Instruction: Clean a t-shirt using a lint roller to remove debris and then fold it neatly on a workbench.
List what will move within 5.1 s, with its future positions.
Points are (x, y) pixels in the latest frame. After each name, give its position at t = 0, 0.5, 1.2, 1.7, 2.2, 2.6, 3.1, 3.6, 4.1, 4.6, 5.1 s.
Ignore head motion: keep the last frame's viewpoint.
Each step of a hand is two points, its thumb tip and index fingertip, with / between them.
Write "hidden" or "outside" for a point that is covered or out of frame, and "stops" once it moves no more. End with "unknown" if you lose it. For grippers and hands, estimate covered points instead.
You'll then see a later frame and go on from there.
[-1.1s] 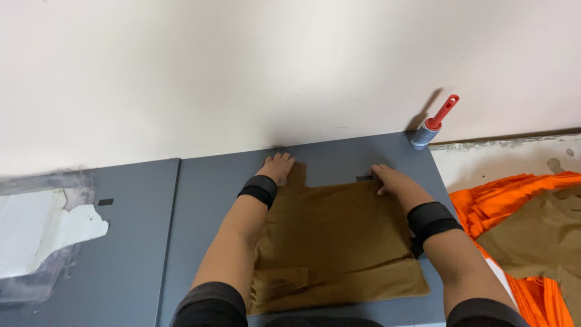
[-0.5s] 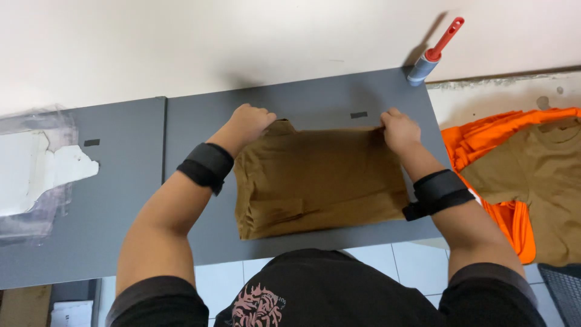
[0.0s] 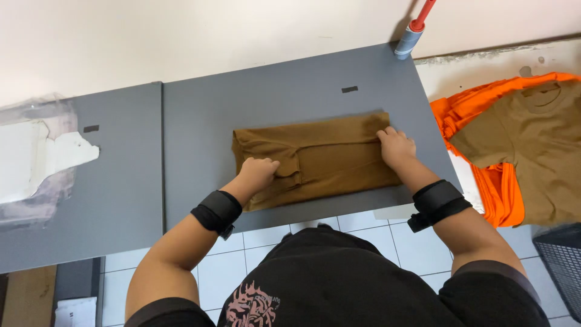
brown t-shirt: (318, 161) (314, 159) (312, 162) (317, 157) (306, 162) (306, 162) (326, 158) (320, 176) (303, 173) (290, 181) (279, 185)
left hand: (269, 171)/(272, 169) (260, 169)/(262, 166) (257, 144)/(253, 137) (262, 165)/(267, 143) (267, 148)/(267, 135) (330, 126)/(339, 110) (349, 112)/(350, 105) (332, 108)/(334, 101) (267, 144)/(272, 141) (249, 156)/(256, 160) (242, 173)/(248, 173)
right hand: (387, 144)/(379, 135) (324, 170)/(317, 155) (289, 143)/(291, 133) (291, 161)/(287, 142) (385, 170)/(403, 166) (373, 170)/(385, 171) (390, 162)/(395, 165) (374, 159)/(382, 160) (303, 222)/(296, 213) (295, 240)/(289, 227) (300, 226)/(294, 219)

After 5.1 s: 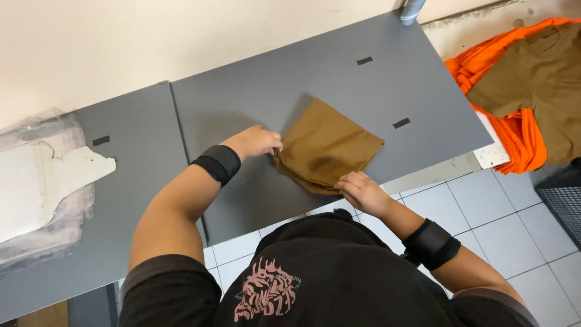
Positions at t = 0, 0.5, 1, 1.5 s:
brown t-shirt: (327, 147) (356, 126) (356, 122) (355, 118)
left hand: (272, 152)/(278, 153) (296, 88)/(296, 80) (303, 152)/(296, 148) (305, 149)/(297, 150)
right hand: (342, 194)/(336, 187) (407, 86)/(423, 63) (390, 135)/(397, 124) (381, 154)/(377, 147)

